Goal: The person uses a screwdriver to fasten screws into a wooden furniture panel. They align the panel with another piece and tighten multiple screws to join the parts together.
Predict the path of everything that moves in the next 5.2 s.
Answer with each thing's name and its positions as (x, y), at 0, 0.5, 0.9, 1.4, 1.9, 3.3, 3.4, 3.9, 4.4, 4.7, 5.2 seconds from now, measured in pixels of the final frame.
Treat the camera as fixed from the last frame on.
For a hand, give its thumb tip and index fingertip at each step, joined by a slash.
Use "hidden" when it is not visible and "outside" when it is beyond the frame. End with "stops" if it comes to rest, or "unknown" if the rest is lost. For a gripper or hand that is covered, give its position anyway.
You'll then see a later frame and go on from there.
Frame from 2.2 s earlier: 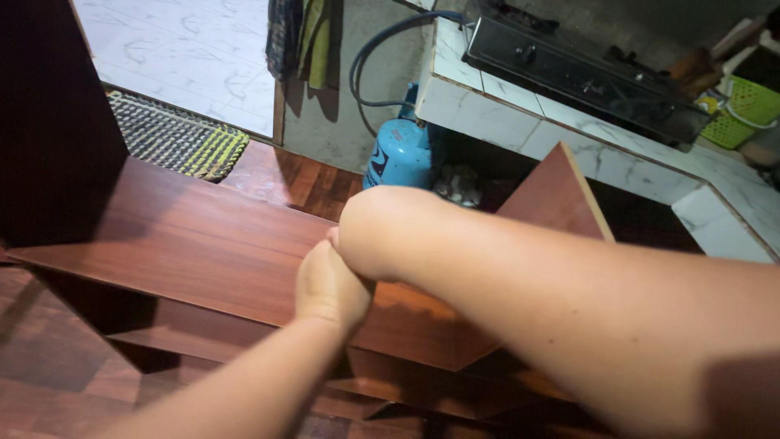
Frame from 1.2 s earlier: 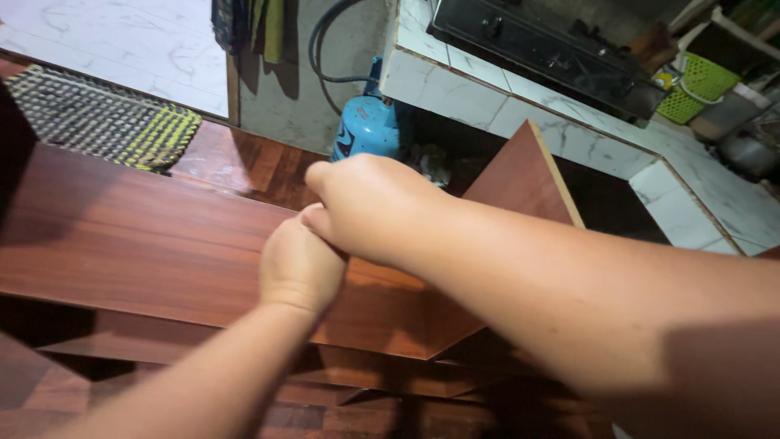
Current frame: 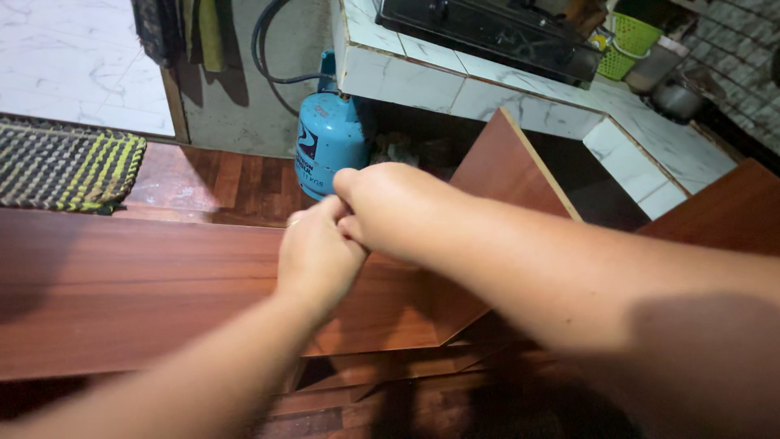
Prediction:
red-handled screwdriver: hidden (305, 294) (301, 301) (296, 308) hidden (312, 306) (314, 275) (328, 251) (336, 271) (358, 237) (349, 255)
small silver screw: hidden (293, 318) (291, 320) (290, 323) hidden (307, 332) (304, 335) (310, 321) (322, 320) (320, 314) (318, 306)
left hand: (362, 225)/(356, 221) (375, 225)/(386, 219) (350, 223)/(332, 215) (384, 228)/(389, 229) (369, 230)/(369, 228) (362, 236)/(371, 239) (364, 234)/(357, 247) (366, 251)/(353, 243) (365, 251)/(367, 247) (365, 255)/(359, 240) (320, 251)/(317, 234)
right hand: (340, 230)/(352, 209) (351, 234)/(341, 215) (350, 232)/(350, 215) (344, 217)/(390, 236) (329, 226)/(357, 208) (321, 234)/(351, 221) (329, 229)/(342, 214) (345, 233)/(352, 223) (345, 230)/(377, 233) (353, 208)/(400, 231) (350, 241)/(372, 224)

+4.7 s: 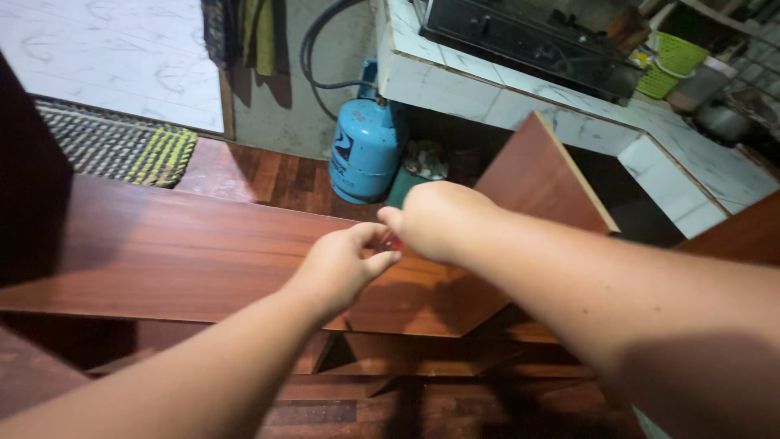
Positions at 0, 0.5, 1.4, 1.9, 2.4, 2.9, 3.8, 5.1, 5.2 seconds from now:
red-handled screwdriver: (389, 244) (380, 259) (383, 250) (362, 252) (366, 250) (350, 256) (352, 248) stops
small silver screw: (352, 311) (350, 303) (344, 294) (331, 296) (317, 293) (326, 294) (320, 295) (325, 297) (326, 295)
left hand: (394, 261)/(389, 247) (354, 255)/(351, 240) (325, 255)/(327, 251) (288, 305)/(293, 316) (259, 300)/(267, 314) (267, 306)/(278, 320) (271, 306)/(282, 316) (253, 298)/(260, 311) (256, 298)/(260, 312)
right hand: (386, 216)/(427, 240) (382, 246)/(402, 232) (381, 257)/(415, 256) (378, 251)/(386, 236) (361, 248)/(394, 249) (360, 249)/(369, 230) (345, 237)/(374, 233) (372, 241)/(366, 229) (376, 240)/(370, 228)

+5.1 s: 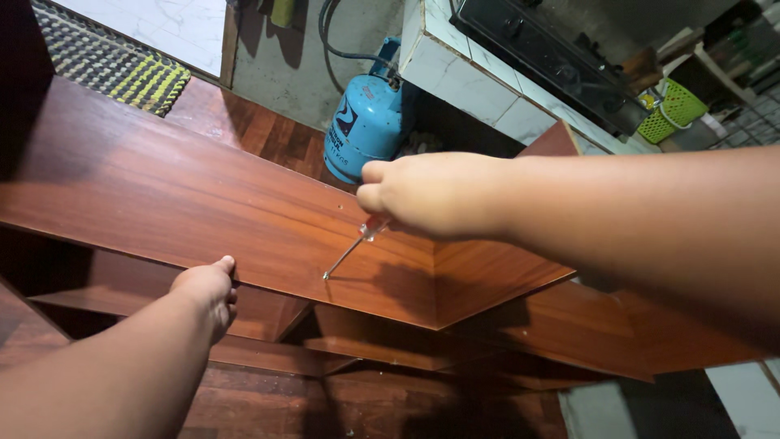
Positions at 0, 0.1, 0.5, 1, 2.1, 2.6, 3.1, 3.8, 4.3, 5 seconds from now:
red-handled screwdriver: (367, 233) (369, 233) (387, 242) (374, 247) (411, 238) (368, 242) (397, 239) (403, 230) (368, 248) (384, 239)
right hand: (389, 230)/(384, 215) (393, 230)/(389, 216) (395, 237)/(421, 247) (391, 252)/(406, 233) (409, 224)/(424, 245) (385, 250)/(399, 229) (409, 232)/(431, 241) (405, 217)/(418, 229) (388, 254)/(390, 236) (411, 240)/(399, 228)

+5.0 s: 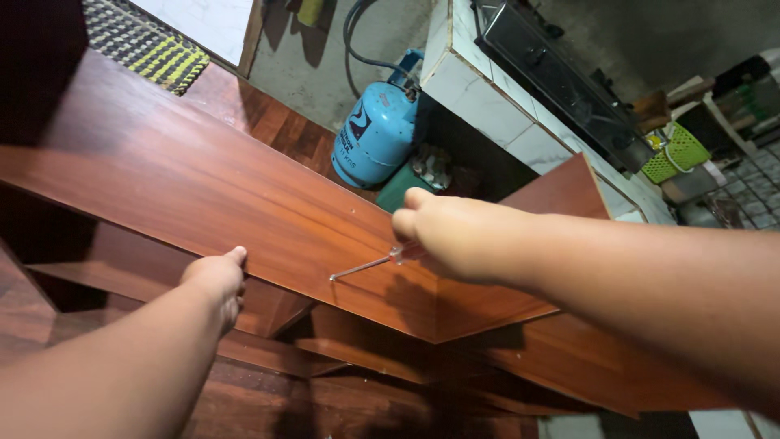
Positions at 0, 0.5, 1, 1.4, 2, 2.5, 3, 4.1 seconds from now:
red-handled screwdriver: (395, 255) (384, 242) (381, 246) (394, 251) (388, 255) (389, 252) (410, 257) (389, 257)
right hand: (421, 260)/(411, 247) (382, 240)/(402, 246) (404, 249)/(404, 236) (398, 236)/(417, 255) (391, 257)/(414, 241) (413, 257)/(407, 242) (414, 243)/(431, 262) (410, 266)/(393, 247)

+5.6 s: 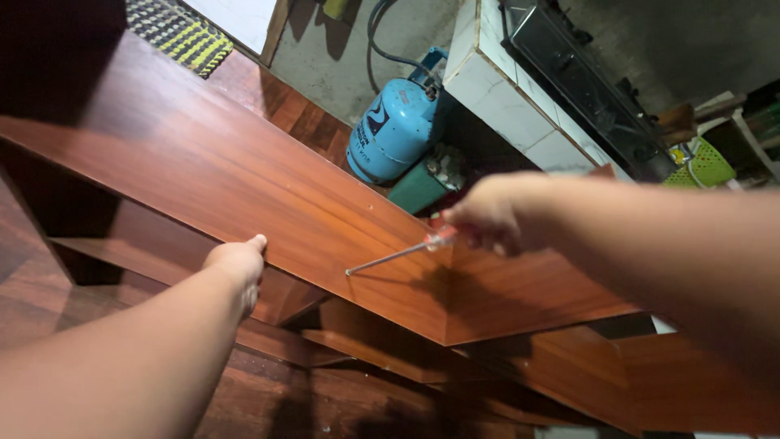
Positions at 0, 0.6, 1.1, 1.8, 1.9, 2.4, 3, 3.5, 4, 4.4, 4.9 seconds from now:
red-handled screwdriver: (430, 243) (400, 247) (393, 257) (422, 268) (412, 254) (425, 257) (406, 258) (410, 247) (396, 248) (405, 242) (431, 250)
right hand: (437, 216)/(437, 239) (411, 257)/(421, 239) (416, 271)/(420, 241) (436, 261)/(449, 275) (428, 255)/(443, 253) (433, 241)/(443, 264) (422, 269)/(442, 251) (419, 237)/(428, 257) (417, 256)/(430, 240) (419, 240)/(440, 239) (408, 259)/(429, 238)

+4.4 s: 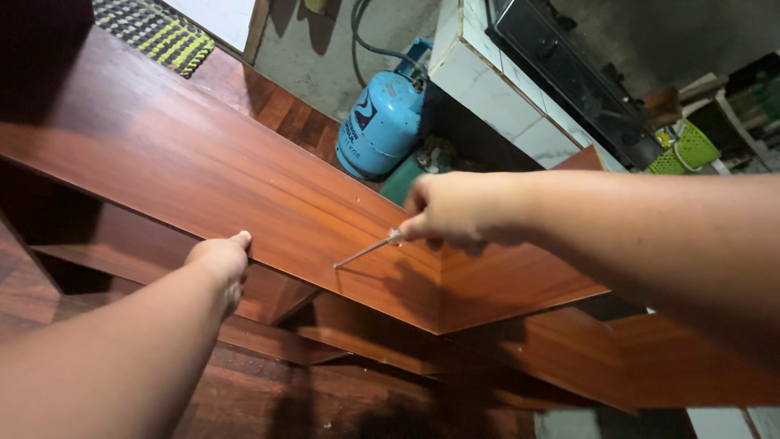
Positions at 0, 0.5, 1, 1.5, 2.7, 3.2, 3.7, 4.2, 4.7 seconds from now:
red-handled screwdriver: (394, 237) (419, 243) (404, 242) (402, 237) (415, 236) (419, 253) (412, 258) (416, 248) (406, 218)
small silver screw: (335, 266) (339, 270) (341, 269) (347, 270) (364, 263) (369, 273) (379, 278) (348, 279) (348, 279)
left hand: (250, 232)/(253, 256) (252, 230)/(252, 255) (252, 231)/(253, 251) (256, 230)/(255, 254) (278, 283)/(280, 249) (270, 262)/(270, 236) (280, 259)/(278, 230) (286, 228)/(288, 212) (307, 208)/(307, 206)
right hand: (408, 234)/(428, 233) (396, 253)/(417, 232) (416, 258)/(419, 230) (401, 228)/(435, 226) (424, 238)/(433, 233) (431, 261)/(443, 243) (416, 251)/(436, 242) (434, 241)/(440, 238) (419, 213)/(427, 215)

